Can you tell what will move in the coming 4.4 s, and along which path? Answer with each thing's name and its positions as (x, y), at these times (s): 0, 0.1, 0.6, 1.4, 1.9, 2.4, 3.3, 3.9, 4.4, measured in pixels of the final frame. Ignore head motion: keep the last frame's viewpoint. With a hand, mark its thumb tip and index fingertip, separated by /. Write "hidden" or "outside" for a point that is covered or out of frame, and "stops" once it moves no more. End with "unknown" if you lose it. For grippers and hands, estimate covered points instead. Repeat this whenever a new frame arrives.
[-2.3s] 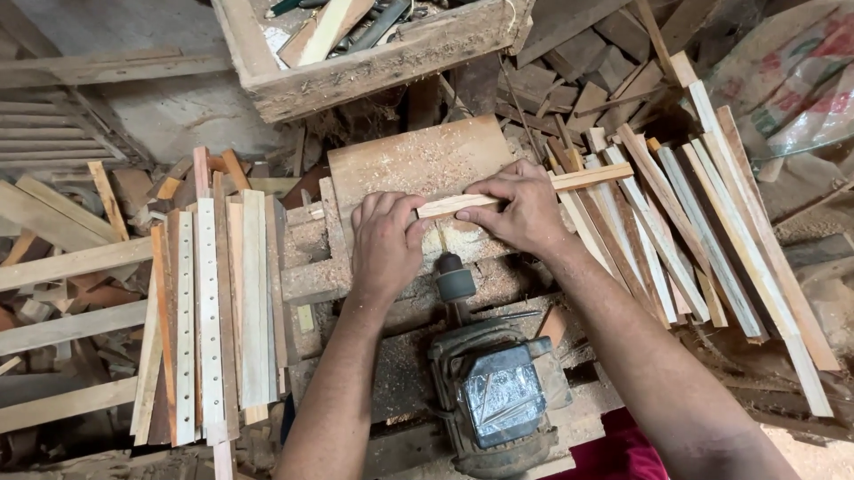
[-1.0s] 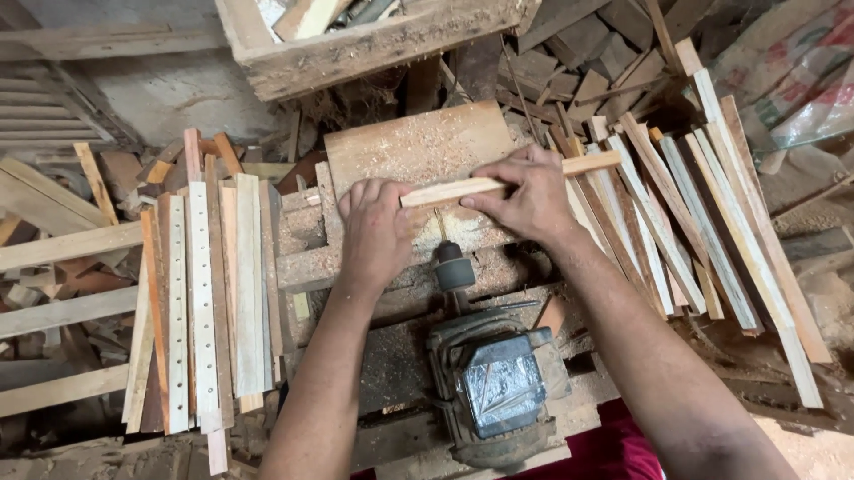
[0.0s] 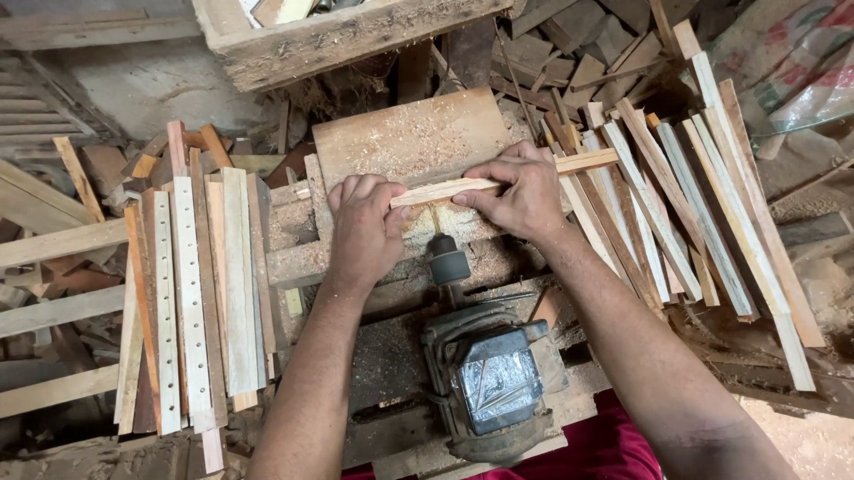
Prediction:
pale orange-tinted wooden strip: (494, 180) (493, 181) (493, 181) (478, 182) (476, 182) (475, 185) (458, 184) (458, 190) (448, 193)
right hand: (460, 195)/(471, 178) (461, 196)/(471, 178) (461, 197)/(470, 180) (457, 197)/(468, 177) (452, 194)/(464, 178) (453, 200)/(466, 181) (460, 195)/(472, 176) (462, 199)/(474, 181) (437, 124)/(436, 116)

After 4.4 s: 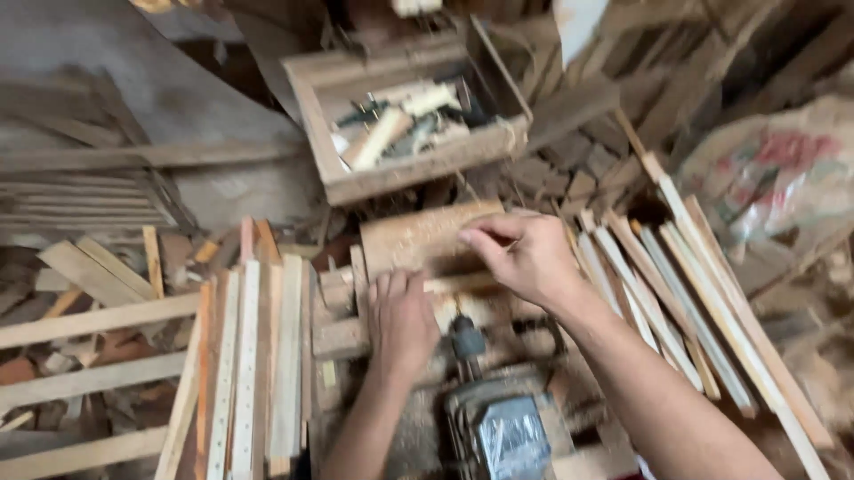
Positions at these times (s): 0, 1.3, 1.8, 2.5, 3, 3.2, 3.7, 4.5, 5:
left hand: (429, 294)/(428, 278) (441, 302)/(438, 281) (440, 293)/(436, 284) (458, 183)/(432, 122) (447, 165)/(430, 111) (450, 239)/(450, 215) (428, 296)/(426, 282) (426, 298)/(425, 287) (423, 299)/(425, 291)
right hand: (461, 235)/(460, 230) (468, 327)/(477, 342) (454, 339)/(460, 344) (460, 118)/(465, 42) (438, 104)/(433, 35) (465, 197)/(458, 182) (475, 288)/(478, 264) (468, 289)/(477, 274) (468, 291)/(477, 277)

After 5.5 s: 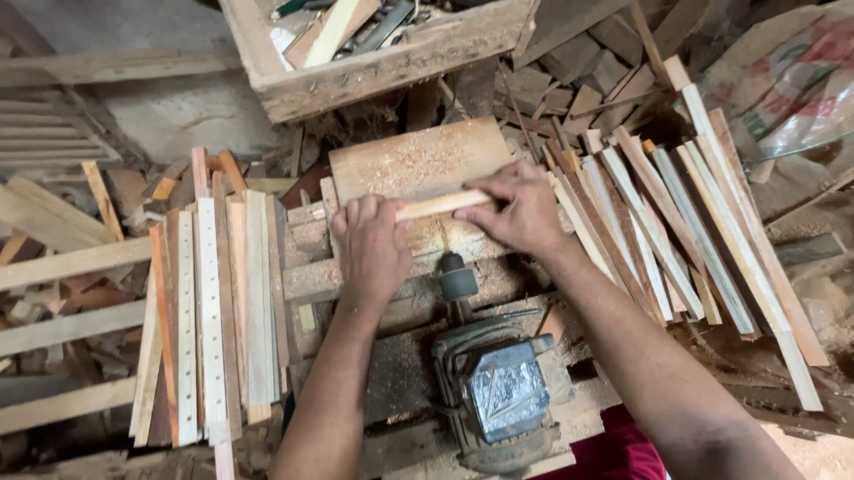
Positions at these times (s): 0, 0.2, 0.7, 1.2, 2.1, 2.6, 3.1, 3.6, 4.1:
pale orange-tinted wooden strip: (443, 203) (438, 206) (437, 211) (438, 214) (419, 213) (417, 216) (407, 210) (400, 217) (401, 221)

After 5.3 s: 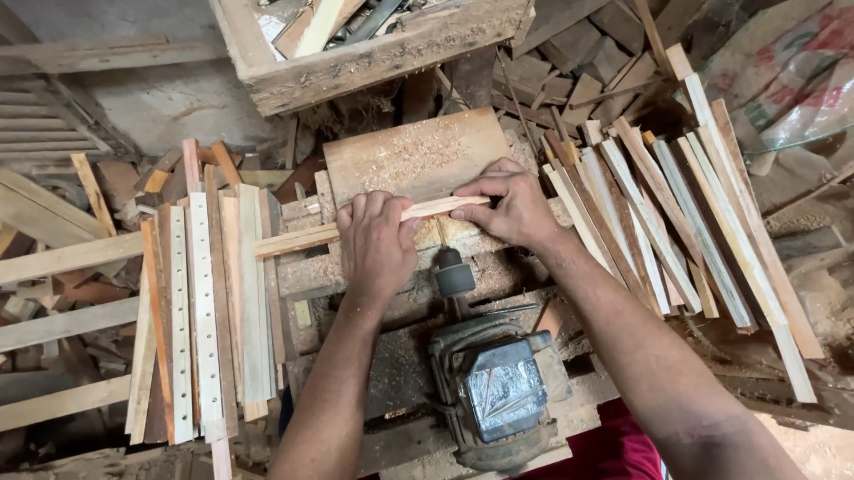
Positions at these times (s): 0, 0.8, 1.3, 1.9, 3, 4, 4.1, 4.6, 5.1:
pale orange-tinted wooden strip: (378, 220) (363, 216) (358, 226) (356, 230) (335, 232) (352, 213) (352, 216) (175, 296) (128, 318)
left hand: (414, 221)/(407, 211) (396, 221)/(398, 206) (415, 221)/(408, 209) (415, 223)/(410, 213) (417, 220)/(410, 210) (377, 226)/(358, 201) (348, 232)/(330, 213) (196, 350)/(176, 336) (138, 353)/(128, 337)
right hand: (455, 213)/(457, 195) (459, 209)/(457, 187) (457, 213)/(458, 195) (458, 216)/(458, 198) (447, 215)/(445, 195) (455, 181)/(453, 165) (459, 158)/(458, 147) (177, 273)/(196, 270) (140, 346)/(146, 335)

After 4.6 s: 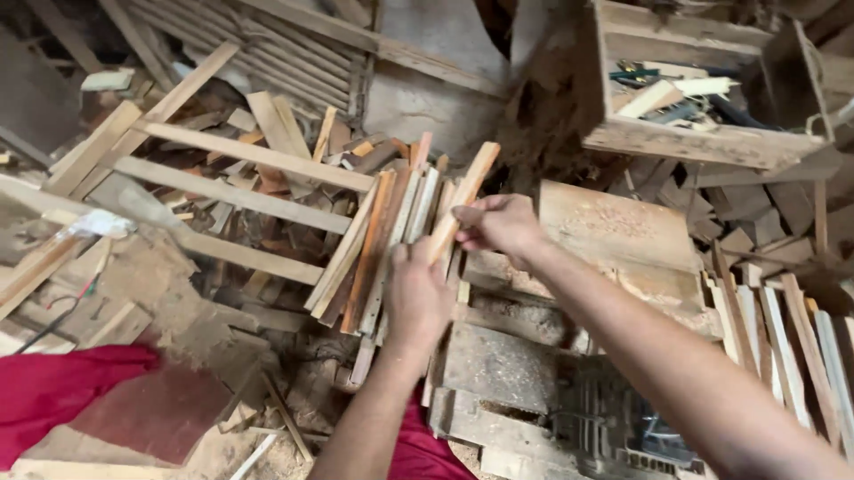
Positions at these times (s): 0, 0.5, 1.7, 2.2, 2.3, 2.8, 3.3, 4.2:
pale orange-tinted wooden strip: (447, 227) (337, 229) hidden hidden hidden (381, 257) stops
pale yellowish wooden strip: (721, 372) (721, 372) (721, 372) (721, 372) (716, 382) (704, 307) (646, 271) (655, 272)
left hand: (443, 269)/(434, 253) (344, 258)/(339, 243) (767, 378)/(761, 356) (792, 384)/(776, 360) (777, 379)/(765, 356) (717, 263)/(722, 246) (597, 254)/(605, 245) (620, 247)/(621, 244)
right hand: (457, 213)/(460, 218) (366, 251)/(366, 247) (769, 384)/(769, 383) (757, 394)/(771, 389) (756, 399)/(762, 396) (772, 343)/(760, 335) (689, 273)/(680, 270) (677, 280)/(676, 270)

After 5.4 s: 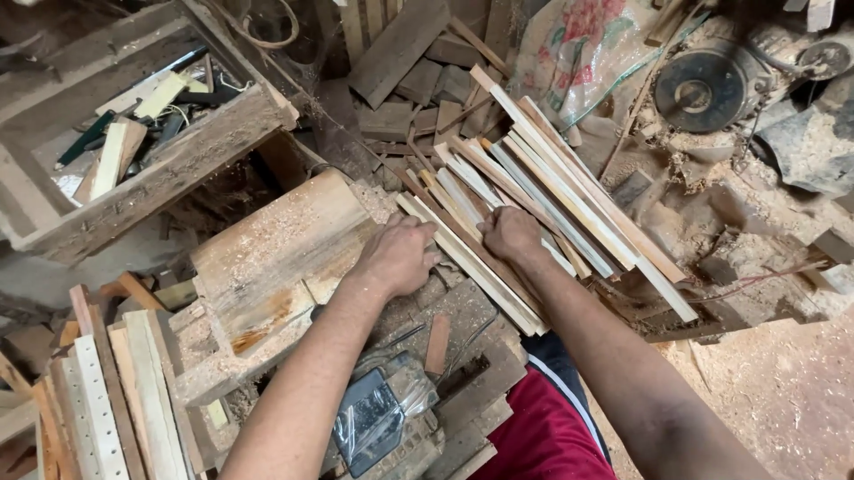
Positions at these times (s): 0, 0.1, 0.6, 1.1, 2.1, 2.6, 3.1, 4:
white wooden strip: (504, 213) (492, 209) (353, 234) (328, 247) (347, 238) (348, 240) (349, 242) (338, 247)
left hand: (434, 262)/(434, 234) (423, 255)/(421, 223) (270, 255)/(246, 228) (265, 296)/(261, 279) (282, 292)/(277, 277) (276, 292)/(278, 280) (280, 295)/(278, 282) (276, 295)/(270, 286)
right hand: (484, 230)/(489, 233) (479, 220)/(482, 222) (356, 225)/(345, 225) (309, 270)/(303, 253) (313, 272)/(315, 252) (312, 273)/(316, 252) (313, 275)/(319, 254) (319, 271)/(324, 250)

